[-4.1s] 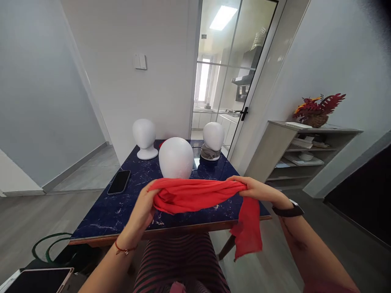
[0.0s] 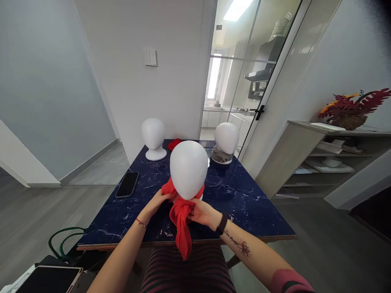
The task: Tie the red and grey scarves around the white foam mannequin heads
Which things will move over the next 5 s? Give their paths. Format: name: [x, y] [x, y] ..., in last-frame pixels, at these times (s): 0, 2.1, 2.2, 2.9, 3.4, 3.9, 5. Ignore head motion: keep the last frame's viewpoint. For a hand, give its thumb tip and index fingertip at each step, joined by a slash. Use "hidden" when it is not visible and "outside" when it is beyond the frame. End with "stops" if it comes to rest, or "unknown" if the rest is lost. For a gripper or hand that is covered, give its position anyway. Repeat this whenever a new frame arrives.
light red scarf: [182, 212] [184, 209] [184, 210] [183, 206] stops
right hand: [186, 200]/[184, 200] [188, 204]/[188, 199] [187, 203]/[189, 197] [188, 211]/[190, 204] [183, 212]/[182, 210] [186, 208]/[185, 205] [186, 207]/[185, 205]

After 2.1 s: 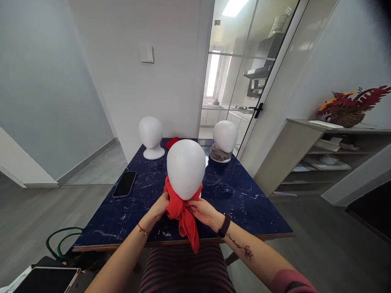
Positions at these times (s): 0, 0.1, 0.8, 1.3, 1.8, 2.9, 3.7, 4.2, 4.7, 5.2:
right hand: [185, 203]/[186, 198] [185, 203]/[186, 197] [186, 211]/[188, 204] [181, 212]/[180, 210] [184, 208]/[183, 205] [184, 206]/[183, 205] [188, 206]/[187, 205] [190, 203]/[188, 201] [193, 205]/[194, 200] [182, 209]/[188, 211]

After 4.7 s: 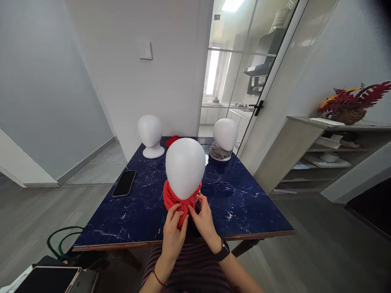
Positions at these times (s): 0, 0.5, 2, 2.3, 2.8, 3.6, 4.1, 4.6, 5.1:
light red scarf: [181, 205] [180, 205] [182, 205] [183, 204] [190, 205] stops
left hand: [185, 216]/[188, 214] [175, 211]/[179, 211] [177, 205]/[176, 192] [176, 203]/[176, 193] [180, 203]/[175, 191] [181, 202]/[175, 189] [180, 206]/[177, 192] [185, 203]/[187, 210] [198, 208]/[197, 212]
right hand: [193, 204]/[194, 199] [182, 208]/[188, 210] [186, 212]/[184, 201] [187, 215]/[186, 207] [203, 220]/[202, 219] [208, 213]/[204, 213] [199, 211]/[196, 211] [199, 211]/[197, 209] [204, 185]/[202, 188]

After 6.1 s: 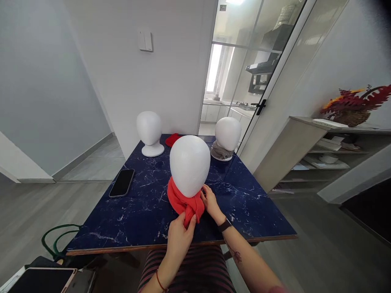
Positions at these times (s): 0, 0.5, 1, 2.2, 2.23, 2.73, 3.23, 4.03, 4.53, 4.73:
left hand: [194, 214]/[192, 222] [191, 209]/[192, 208] [190, 207]/[189, 205] [189, 207]/[192, 209] [189, 206]/[192, 208] [191, 207]/[192, 211] [191, 209]/[188, 217] [185, 208]/[187, 210] [184, 209]/[184, 207] [165, 202]/[165, 195]
right hand: [199, 189]/[197, 184] [202, 188]/[201, 193] [199, 201]/[203, 196] [205, 181]/[203, 184] [205, 181]/[203, 184] [209, 180]/[209, 186] [207, 181]/[203, 181] [193, 218]/[198, 204] [195, 208]/[198, 196] [196, 210]/[206, 191]

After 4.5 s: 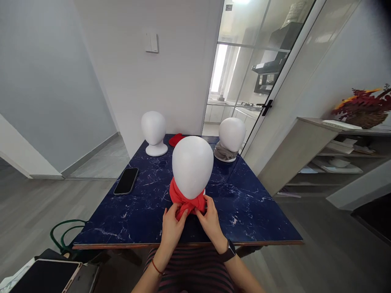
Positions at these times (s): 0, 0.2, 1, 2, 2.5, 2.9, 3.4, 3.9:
light red scarf: [188, 204] [187, 209] [198, 200] [237, 183] stops
white foam mannequin head: [192, 167] [192, 167] [207, 161] [248, 153] stops
left hand: [186, 209]/[186, 207] [168, 201]/[167, 195] [190, 187]/[194, 176] [232, 174]/[232, 164] [217, 197]/[219, 189] [196, 191]/[200, 184] [183, 184]/[185, 179] [184, 183]/[185, 178]
right hand: [197, 208]/[201, 197] [198, 211]/[209, 192] [210, 191]/[214, 176] [248, 176]/[248, 167] [235, 200]/[232, 198] [244, 197]/[243, 198] [194, 196]/[191, 193] [191, 181]/[188, 183]

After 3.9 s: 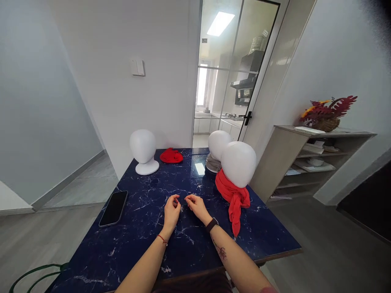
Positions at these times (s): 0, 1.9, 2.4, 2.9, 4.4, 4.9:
white foam mannequin head: [144, 150] hidden hidden hidden [173, 187] [175, 186]
right hand: [186, 199]/[184, 201] [183, 202]/[180, 204] [183, 203]/[180, 205] [186, 196]/[185, 192] unknown

